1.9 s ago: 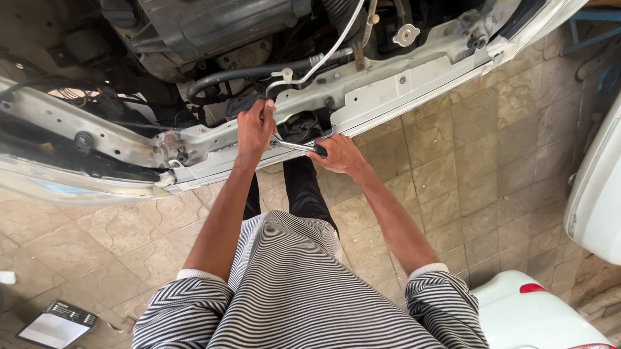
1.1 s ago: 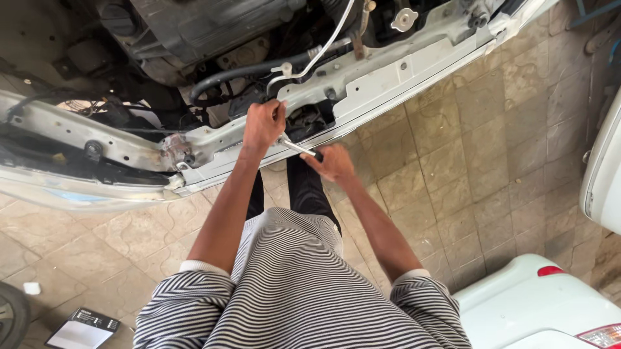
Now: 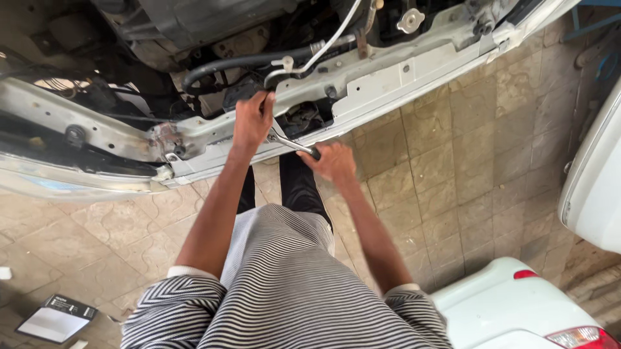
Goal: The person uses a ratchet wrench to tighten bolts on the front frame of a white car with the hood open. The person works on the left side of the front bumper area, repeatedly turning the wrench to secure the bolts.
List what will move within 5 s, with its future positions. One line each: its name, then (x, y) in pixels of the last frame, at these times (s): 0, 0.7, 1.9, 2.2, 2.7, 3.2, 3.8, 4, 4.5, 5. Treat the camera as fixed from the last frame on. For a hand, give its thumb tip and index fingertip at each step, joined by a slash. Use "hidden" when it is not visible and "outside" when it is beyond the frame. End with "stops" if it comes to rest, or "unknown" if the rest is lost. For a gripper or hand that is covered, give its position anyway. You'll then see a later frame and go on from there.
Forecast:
chrome ratchet wrench with black handle: (295, 145) (298, 128) (284, 154) (294, 140) (274, 163) (270, 168) (253, 167) (267, 167) (295, 149) (296, 138)
left hand: (273, 95)/(271, 104) (253, 94)/(261, 103) (281, 98)/(274, 110) (263, 88)/(265, 102) (294, 106)/(292, 112) (271, 111)/(279, 110) (284, 117)/(288, 120) (269, 112)/(276, 114) (224, 123)/(224, 110) (221, 118)/(222, 104)
right hand: (297, 154)/(317, 144) (309, 137)/(323, 120) (284, 165)/(301, 175) (301, 150)/(321, 147) (270, 175)/(276, 190) (268, 177)/(271, 193) (244, 173)/(238, 189) (264, 180)/(266, 190) (309, 160)/(328, 148) (312, 145)/(330, 133)

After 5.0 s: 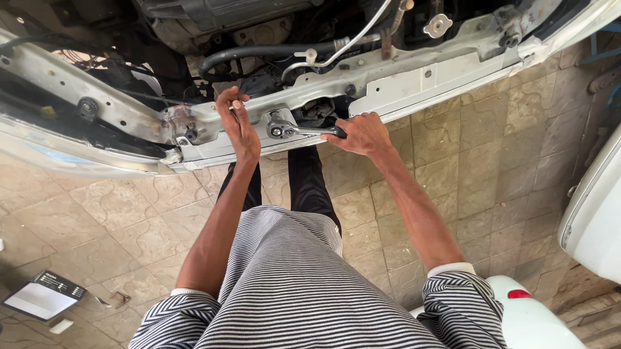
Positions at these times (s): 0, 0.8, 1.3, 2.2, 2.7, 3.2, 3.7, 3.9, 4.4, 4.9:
chrome ratchet wrench with black handle: (308, 131) (306, 122) (287, 147) (286, 147) (267, 156) (294, 140) (303, 131) (298, 135) (295, 141) (301, 123)
left hand: (235, 103)/(237, 89) (254, 88)/(266, 77) (267, 92)/(282, 79) (272, 91)/(294, 82) (278, 95)/(304, 90) (265, 90)/(278, 76) (262, 89)/(280, 70) (263, 99)/(284, 76) (265, 94)/(288, 74) (252, 92)/(261, 69)
right hand: (324, 139)/(342, 129) (320, 133)/(335, 120) (290, 161)/(302, 168) (288, 161)/(299, 172) (265, 164)/(266, 179) (298, 153)/(319, 148) (310, 143)/(327, 141) (307, 147)/(326, 149) (299, 153)/(311, 156) (314, 132)/(333, 126)

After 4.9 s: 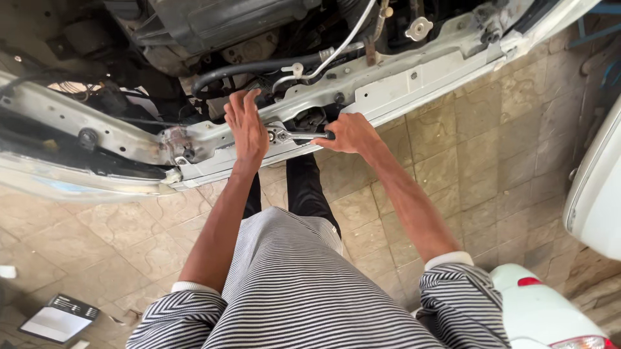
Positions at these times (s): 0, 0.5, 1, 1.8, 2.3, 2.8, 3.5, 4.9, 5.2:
chrome ratchet wrench with black handle: (301, 136) (280, 163) (292, 168) (303, 125) (302, 128) (302, 160) (303, 122) (272, 165) (285, 164)
left hand: (251, 112)/(258, 91) (266, 104)/(290, 83) (256, 121)/(260, 105) (246, 118)/(245, 101) (247, 118)/(249, 95) (270, 104)/(278, 79) (245, 108)/(241, 95) (291, 110)/(300, 92) (278, 108)/(283, 91)
right hand: (314, 144)/(332, 136) (275, 174)/(281, 184) (300, 182)/(320, 179) (316, 130)/(336, 112) (312, 138)/(332, 122) (300, 169)/(315, 172) (312, 128)/(333, 110) (265, 176)/(267, 192) (282, 177)/(291, 186)

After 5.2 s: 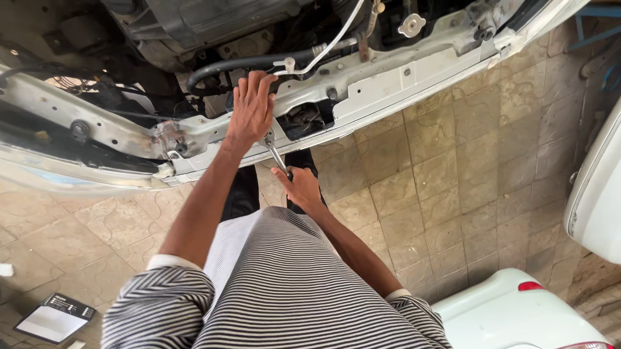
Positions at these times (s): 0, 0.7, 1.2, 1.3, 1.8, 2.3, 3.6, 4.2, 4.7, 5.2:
chrome ratchet wrench with black handle: (278, 157) (248, 160) (306, 163) (300, 151) (289, 138) (297, 130) (287, 146) (281, 149) stops
left hand: (271, 97)/(276, 80) (266, 81)/(263, 57) (230, 115)/(231, 101) (232, 111)/(233, 100) (238, 109)/(239, 97) (269, 93)/(265, 80) (270, 107)/(287, 91) (270, 109)/(290, 95) (277, 106)/(291, 102) (288, 105)/(295, 98)
right hand: (274, 169)/(284, 180) (236, 171)/(236, 189) (317, 172)/(330, 170) (310, 161)/(323, 158) (301, 147)/(313, 141) (303, 139)/(315, 132) (287, 154)/(300, 159) (281, 155)/(293, 166) (275, 155)/(282, 170) (275, 153)/(281, 167)

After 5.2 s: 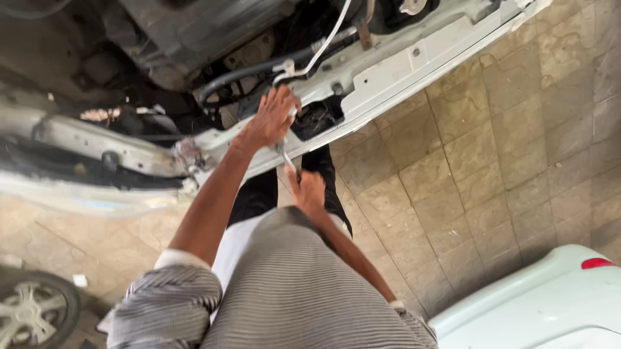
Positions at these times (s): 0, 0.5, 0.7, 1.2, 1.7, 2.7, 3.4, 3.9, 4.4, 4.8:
chrome ratchet wrench with black handle: (288, 162) (375, 154) (391, 177) (362, 200) (361, 200) (363, 201) (341, 199) (239, 190) (235, 179) (240, 185)
left hand: (292, 118)/(297, 110) (261, 146)/(245, 118) (267, 142)/(250, 116) (265, 151)/(252, 113) (259, 148)/(267, 122) (299, 180)/(304, 158) (258, 195)/(253, 167) (199, 212)/(205, 201) (211, 197)/(202, 190) (205, 192)/(196, 186)
right hand: (284, 165)/(291, 177) (374, 162)/(364, 175) (391, 186)/(375, 199) (364, 208)/(355, 223) (361, 209)/(356, 225) (362, 211)/(360, 227) (341, 211)/(350, 220) (247, 201)/(268, 178) (242, 187)/(263, 166) (240, 197)/(263, 193)

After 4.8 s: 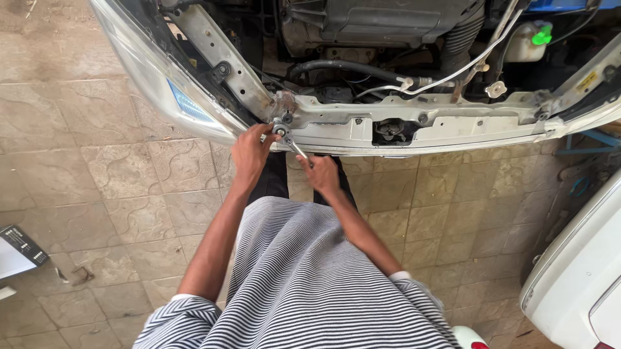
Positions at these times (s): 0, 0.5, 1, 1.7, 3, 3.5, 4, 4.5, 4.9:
chrome ratchet wrench with black handle: (295, 148) (294, 149) (302, 139) (238, 150) (303, 136) (304, 135) (287, 153) (272, 159) (300, 148)
left hand: (279, 135)/(270, 126) (279, 137)/(273, 128) (280, 138)/(269, 133) (292, 124)/(295, 111) (280, 142)/(272, 133) (279, 139)/(273, 133) (284, 122)/(280, 119) (276, 123)/(270, 120) (271, 152)/(267, 141)
right hand: (296, 157)/(306, 165) (295, 159)/(306, 167) (309, 149)/(327, 150) (240, 151)/(233, 148) (315, 145)/(338, 135) (314, 144)/(335, 137) (283, 157)/(281, 177) (268, 166)/(262, 183) (310, 159)/(331, 149)

